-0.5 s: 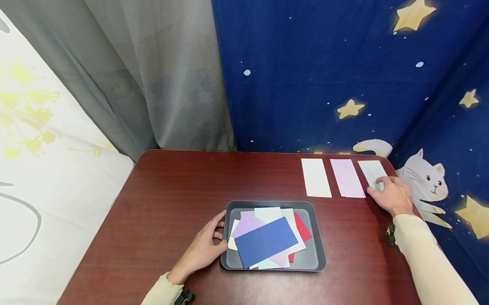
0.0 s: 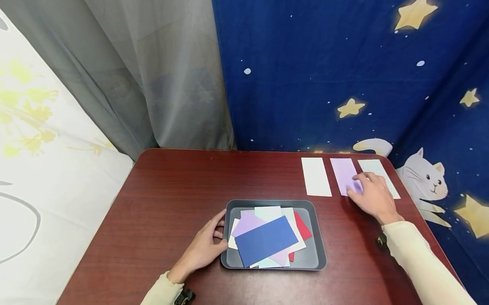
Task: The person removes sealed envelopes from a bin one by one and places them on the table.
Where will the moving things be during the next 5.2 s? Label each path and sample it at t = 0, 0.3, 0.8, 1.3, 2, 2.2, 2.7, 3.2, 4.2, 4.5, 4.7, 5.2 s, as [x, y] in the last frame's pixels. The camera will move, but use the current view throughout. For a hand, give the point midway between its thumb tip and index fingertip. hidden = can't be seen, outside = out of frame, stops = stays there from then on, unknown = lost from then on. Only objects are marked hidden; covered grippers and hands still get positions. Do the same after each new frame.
dark blue envelope: [266, 241] [266, 241] [266, 241] [266, 241] [265, 242] [265, 242] [266, 243] [267, 242] [277, 237] [283, 236] [287, 233] [310, 224]
right hand: [348, 184] [326, 191] [295, 211] [271, 237] [263, 246] [263, 246] [262, 247] [263, 247] [273, 242] [279, 240] [285, 238] [306, 232]

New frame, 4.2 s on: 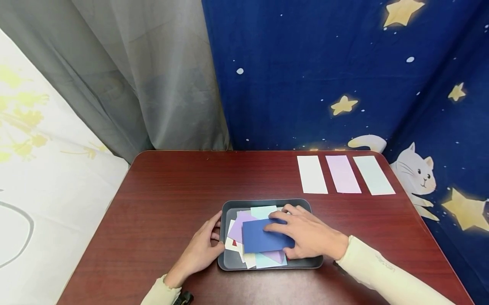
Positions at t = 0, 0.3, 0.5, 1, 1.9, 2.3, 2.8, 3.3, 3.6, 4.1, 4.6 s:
dark blue envelope: [271, 235] [277, 232] [281, 230] [304, 220] [325, 225] [325, 227] [323, 226] [324, 219] stops
lilac envelope: [238, 228] [238, 228] [238, 228] [238, 228] [238, 228] [238, 228] [238, 228] [238, 228] [238, 228] [252, 232] [254, 230]
right hand: [269, 241] [275, 238] [281, 236] [302, 229] [319, 227] [317, 229] [318, 222] [292, 223] [273, 233] [259, 246] [262, 246]

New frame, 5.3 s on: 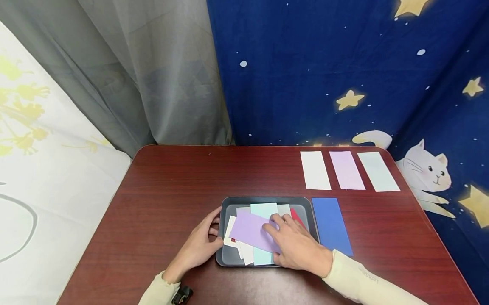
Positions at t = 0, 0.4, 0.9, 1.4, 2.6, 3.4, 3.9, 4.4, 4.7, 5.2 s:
lilac envelope: [261, 233] [263, 229] [277, 221] [299, 216] [366, 218] [372, 223] stops
right hand: [265, 242] [269, 239] [283, 232] [306, 228] [367, 233] [368, 236] [350, 226] [317, 222] [297, 224] [269, 223]

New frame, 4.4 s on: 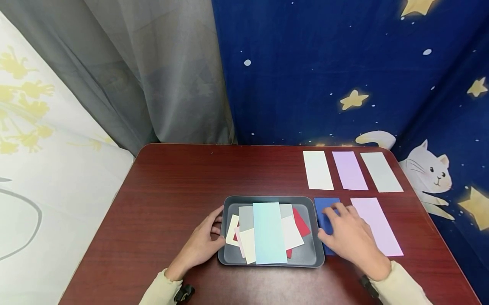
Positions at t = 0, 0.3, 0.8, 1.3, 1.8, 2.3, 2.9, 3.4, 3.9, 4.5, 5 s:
right hand: [319, 222] [300, 224] [271, 223] [257, 224] [251, 231] [252, 230] [249, 230] [253, 234] [258, 236] [262, 235] [267, 230]

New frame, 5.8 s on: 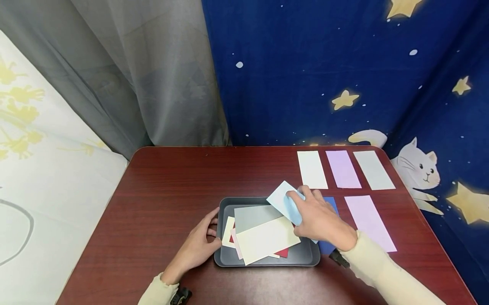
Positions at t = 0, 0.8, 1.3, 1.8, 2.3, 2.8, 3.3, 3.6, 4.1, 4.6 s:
light blue envelope: [295, 209] [333, 208] [363, 210] [387, 216] [401, 220] stops
right hand: [288, 213] [325, 207] [355, 210] [380, 213] [390, 217] [389, 217] [363, 214] [337, 218] [309, 221] [302, 222]

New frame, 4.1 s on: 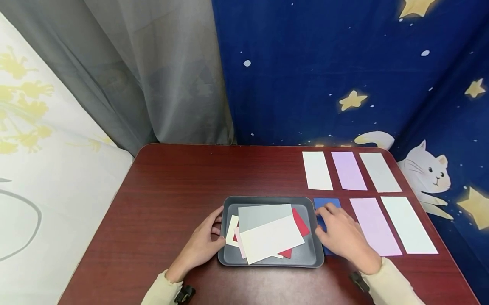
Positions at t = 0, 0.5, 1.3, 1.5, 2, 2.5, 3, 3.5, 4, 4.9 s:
cream envelope: [272, 240] [272, 240] [278, 237] [279, 237] [278, 237] [274, 227] [257, 207] [237, 184] [225, 174] [217, 174]
left hand: [218, 223] [220, 215] [271, 244] [269, 243] [268, 242] [269, 232] [253, 208] [234, 185] [221, 171] [216, 173]

